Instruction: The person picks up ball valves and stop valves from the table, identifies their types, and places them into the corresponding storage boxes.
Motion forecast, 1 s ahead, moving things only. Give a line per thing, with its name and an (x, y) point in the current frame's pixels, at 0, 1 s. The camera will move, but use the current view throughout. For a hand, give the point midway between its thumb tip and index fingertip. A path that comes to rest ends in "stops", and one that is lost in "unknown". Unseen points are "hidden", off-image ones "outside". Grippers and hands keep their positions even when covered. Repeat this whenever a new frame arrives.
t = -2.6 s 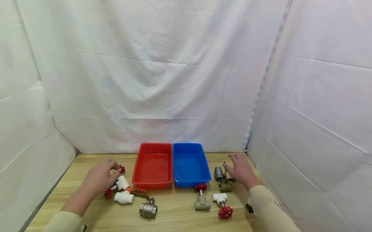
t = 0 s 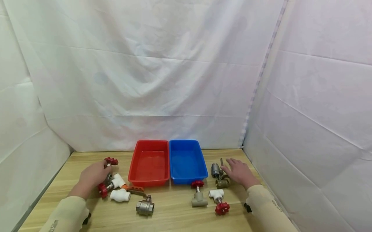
metal stop valve with red handwheel: (109, 167) (119, 154)
left hand: (106, 169) (118, 155)

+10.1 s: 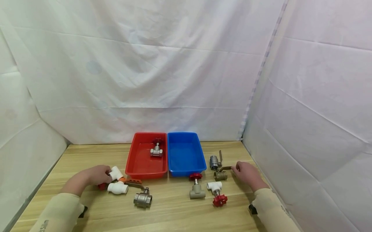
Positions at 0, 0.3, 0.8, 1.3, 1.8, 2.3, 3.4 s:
white plastic stop valve with red handwheel: (111, 177) (112, 176) (112, 175) (111, 160) (120, 149) (129, 143) hidden
left hand: (108, 180) (109, 179) (109, 177) (111, 165) (121, 153) (128, 147) unknown

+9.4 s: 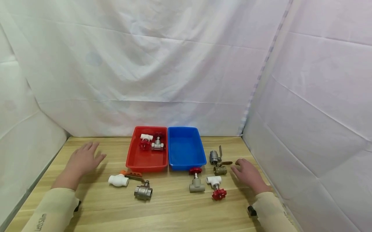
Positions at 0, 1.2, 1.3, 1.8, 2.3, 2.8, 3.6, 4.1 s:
white plastic stop valve with red handwheel: (217, 186) (217, 186) (217, 186) (213, 186) (212, 185) (210, 176) (177, 156) (159, 145)
left hand: (99, 149) (97, 153) (97, 153) (97, 154) (95, 153) (95, 154) (92, 154) (91, 154)
right hand: (234, 168) (209, 189) (209, 190) (210, 192) (210, 190) (205, 181) (170, 159) (153, 149)

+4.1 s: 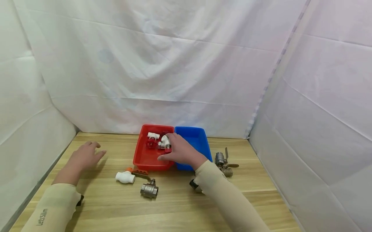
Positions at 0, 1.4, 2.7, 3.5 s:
white plastic stop valve with red handwheel: (167, 144) (160, 152) (159, 154) (161, 156)
right hand: (160, 148) (155, 160) (157, 162) unknown

